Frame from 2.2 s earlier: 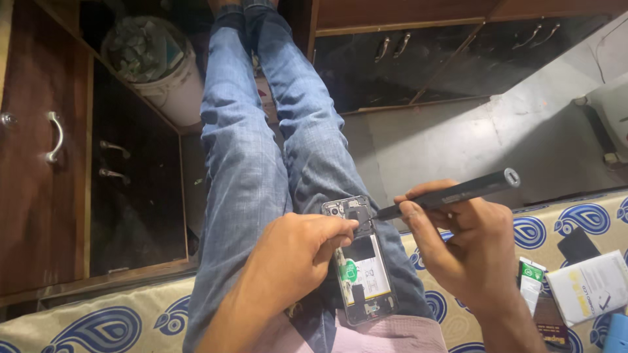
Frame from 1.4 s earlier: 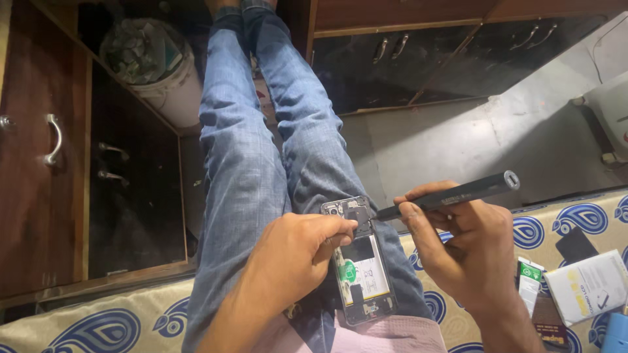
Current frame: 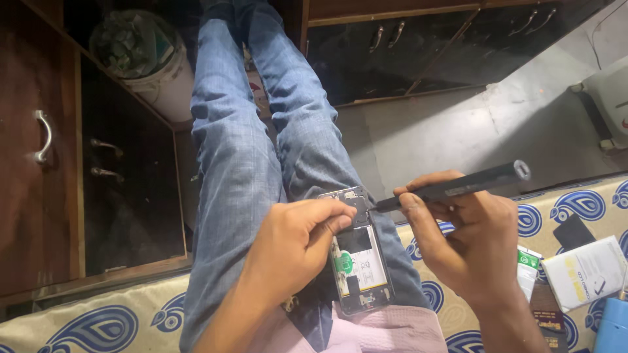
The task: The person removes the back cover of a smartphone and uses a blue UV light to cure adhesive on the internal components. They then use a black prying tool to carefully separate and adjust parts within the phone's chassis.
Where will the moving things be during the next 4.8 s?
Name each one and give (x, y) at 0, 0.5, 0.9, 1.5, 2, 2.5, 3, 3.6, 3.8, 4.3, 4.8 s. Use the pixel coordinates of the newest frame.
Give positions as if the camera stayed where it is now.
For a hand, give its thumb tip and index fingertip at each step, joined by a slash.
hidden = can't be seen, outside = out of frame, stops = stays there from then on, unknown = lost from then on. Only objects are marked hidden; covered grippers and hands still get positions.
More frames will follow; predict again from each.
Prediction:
dark gray pen-shaped electric screwdriver: (449, 188) (433, 180) (360, 208) (348, 212) (376, 244) (377, 243) (469, 215) (550, 245) (575, 244) (522, 250) (538, 259)
left hand: (345, 220)/(348, 211) (341, 212)/(347, 209) (342, 229)/(347, 210) (335, 223)/(348, 207) (352, 217)/(364, 220) (345, 208)/(356, 213) (419, 223)/(426, 214) (526, 225)/(517, 227) (536, 223)/(534, 225) (504, 248)/(497, 237) (494, 246)/(501, 240)
right hand: (409, 197)/(413, 186) (408, 195)/(403, 186) (375, 219)/(362, 171) (377, 218)/(360, 182) (373, 232)/(393, 192) (373, 225)/(372, 206) (442, 205)/(417, 195) (523, 228)/(502, 215) (533, 239)/(525, 226) (519, 259)/(511, 243) (517, 253)/(516, 248)

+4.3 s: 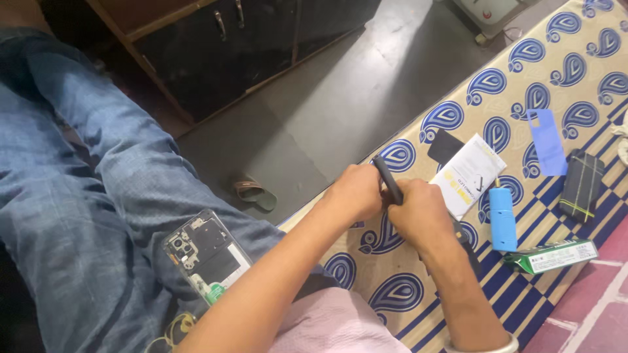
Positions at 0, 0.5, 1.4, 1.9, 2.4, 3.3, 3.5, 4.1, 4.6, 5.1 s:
dark gray pen-shaped electric screwdriver: (396, 194) (411, 197) (366, 170) (275, 203) (248, 194) (233, 191) (221, 198) (197, 193) (199, 192) (206, 191)
left hand: (382, 199)/(375, 191) (374, 202)/(380, 192) (271, 190)/(280, 182) (139, 269)/(151, 256) (133, 244)/(136, 227) (158, 235)/(160, 215) (157, 236)/(159, 215) (152, 238)/(156, 216) (126, 250)/(130, 234) (145, 272)/(148, 268)
right hand: (396, 204)/(387, 192) (393, 200)/(392, 194) (373, 147)/(341, 169) (280, 176)/(242, 202) (214, 218)/(218, 205) (199, 214)/(208, 205) (188, 221)/(197, 211) (167, 222)/(176, 216) (163, 222)/(173, 210) (172, 221)/(178, 205)

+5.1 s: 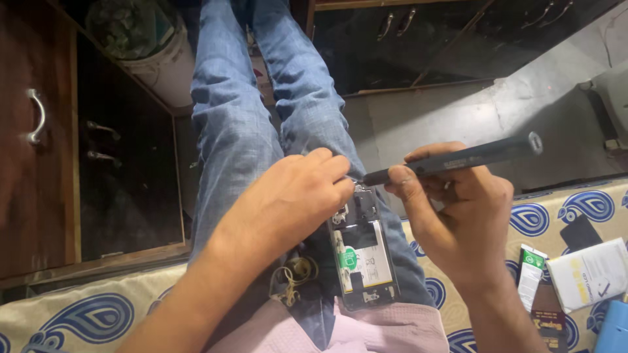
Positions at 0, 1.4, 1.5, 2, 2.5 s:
dark gray pen-shaped electric screwdriver: (449, 161) (485, 166) (488, 167) (489, 152) (476, 155)
left hand: (333, 200)/(334, 198) (339, 200)/(340, 186) (339, 207)/(347, 190) (351, 207)/(361, 196) (353, 184)/(360, 178)
right hand: (398, 171)/(409, 161) (438, 169)/(444, 161) (442, 167)/(447, 161) (445, 163)/(442, 155) (437, 165)/(434, 160)

